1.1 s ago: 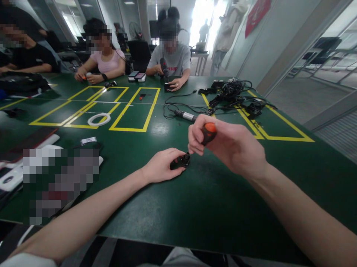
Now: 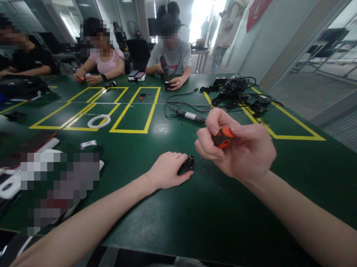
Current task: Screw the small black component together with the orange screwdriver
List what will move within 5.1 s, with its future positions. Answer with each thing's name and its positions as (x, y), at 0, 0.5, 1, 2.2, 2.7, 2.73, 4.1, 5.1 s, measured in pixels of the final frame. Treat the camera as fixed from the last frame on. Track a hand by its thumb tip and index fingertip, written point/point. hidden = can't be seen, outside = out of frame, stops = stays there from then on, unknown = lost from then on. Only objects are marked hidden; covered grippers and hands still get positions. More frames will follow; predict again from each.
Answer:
orange and black screwdriver: (222, 138) (221, 147) (218, 134) (222, 136) (216, 139) (217, 136) (223, 131) (221, 135)
left hand: (192, 173)/(184, 167) (191, 175)/(175, 170) (193, 182)/(170, 173) (187, 175)/(184, 168) (187, 174)/(186, 168) (187, 174)/(186, 168) (185, 173)/(181, 169) (185, 173)/(183, 167)
right hand: (226, 113)/(218, 135) (215, 129)/(217, 147) (219, 120)/(216, 134) (214, 125)/(218, 147) (215, 129)/(213, 141) (214, 128)/(213, 145) (219, 118)/(217, 132) (216, 120)/(213, 139)

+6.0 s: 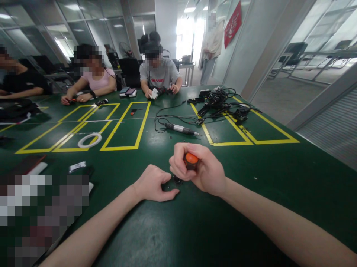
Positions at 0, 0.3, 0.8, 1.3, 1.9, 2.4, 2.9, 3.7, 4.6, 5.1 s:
orange and black screwdriver: (191, 161) (187, 158) (187, 153) (187, 156) (187, 151) (183, 150) (184, 150) (184, 151) (184, 151) (190, 149)
left hand: (176, 190)/(165, 188) (179, 191)/(161, 188) (180, 190)/(161, 187) (180, 189)/(160, 185) (179, 188)/(164, 181) (177, 188)/(174, 176) (176, 185)/(171, 180) stops
right hand: (182, 148)/(184, 170) (181, 147)/(183, 162) (183, 141)/(184, 152) (182, 144)/(182, 153) (182, 140)/(181, 150) (181, 135)/(175, 150) (181, 137)/(178, 149) (181, 136)/(178, 154) (181, 137)/(177, 152) (185, 136)/(184, 149)

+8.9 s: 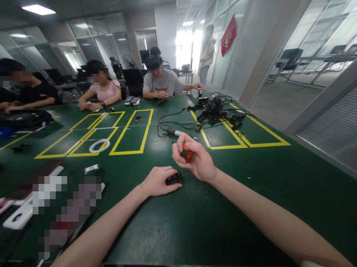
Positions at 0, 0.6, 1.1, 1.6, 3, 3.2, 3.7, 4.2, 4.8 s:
left hand: (181, 185)/(173, 182) (181, 186)/(175, 181) (181, 185)/(175, 181) (181, 185)/(174, 181) (175, 179)/(180, 171) (178, 179)/(179, 173) stops
right hand: (183, 143)/(184, 152) (182, 144)/(185, 161) (181, 146)/(182, 160) (182, 145)/(184, 157) (186, 141)/(185, 150) (183, 138)/(186, 156) (184, 140)/(186, 151) (184, 143)/(185, 152) (183, 141)/(184, 156)

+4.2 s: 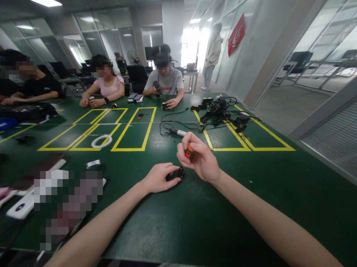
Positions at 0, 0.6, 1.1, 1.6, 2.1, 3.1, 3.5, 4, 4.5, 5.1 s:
right hand: (188, 142)/(188, 152) (187, 141)/(187, 156) (189, 143)/(189, 158) (189, 138)/(190, 149) (190, 138)/(189, 147) (190, 140)/(187, 151) (192, 134)/(188, 153) (191, 135)/(188, 156) (189, 136)/(188, 154) (191, 140)/(188, 154)

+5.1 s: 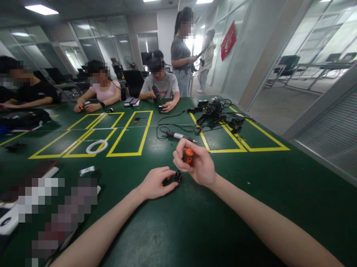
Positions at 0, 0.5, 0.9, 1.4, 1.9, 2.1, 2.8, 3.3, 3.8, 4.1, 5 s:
right hand: (186, 143)/(184, 157) (188, 141)/(186, 154) (187, 143)/(187, 161) (187, 142)/(187, 157) (188, 142)/(188, 159) (187, 145)/(186, 155) (185, 142)/(190, 160) (187, 142)/(190, 158) (186, 142)/(190, 161) (189, 148)/(187, 156) (184, 144)/(187, 163)

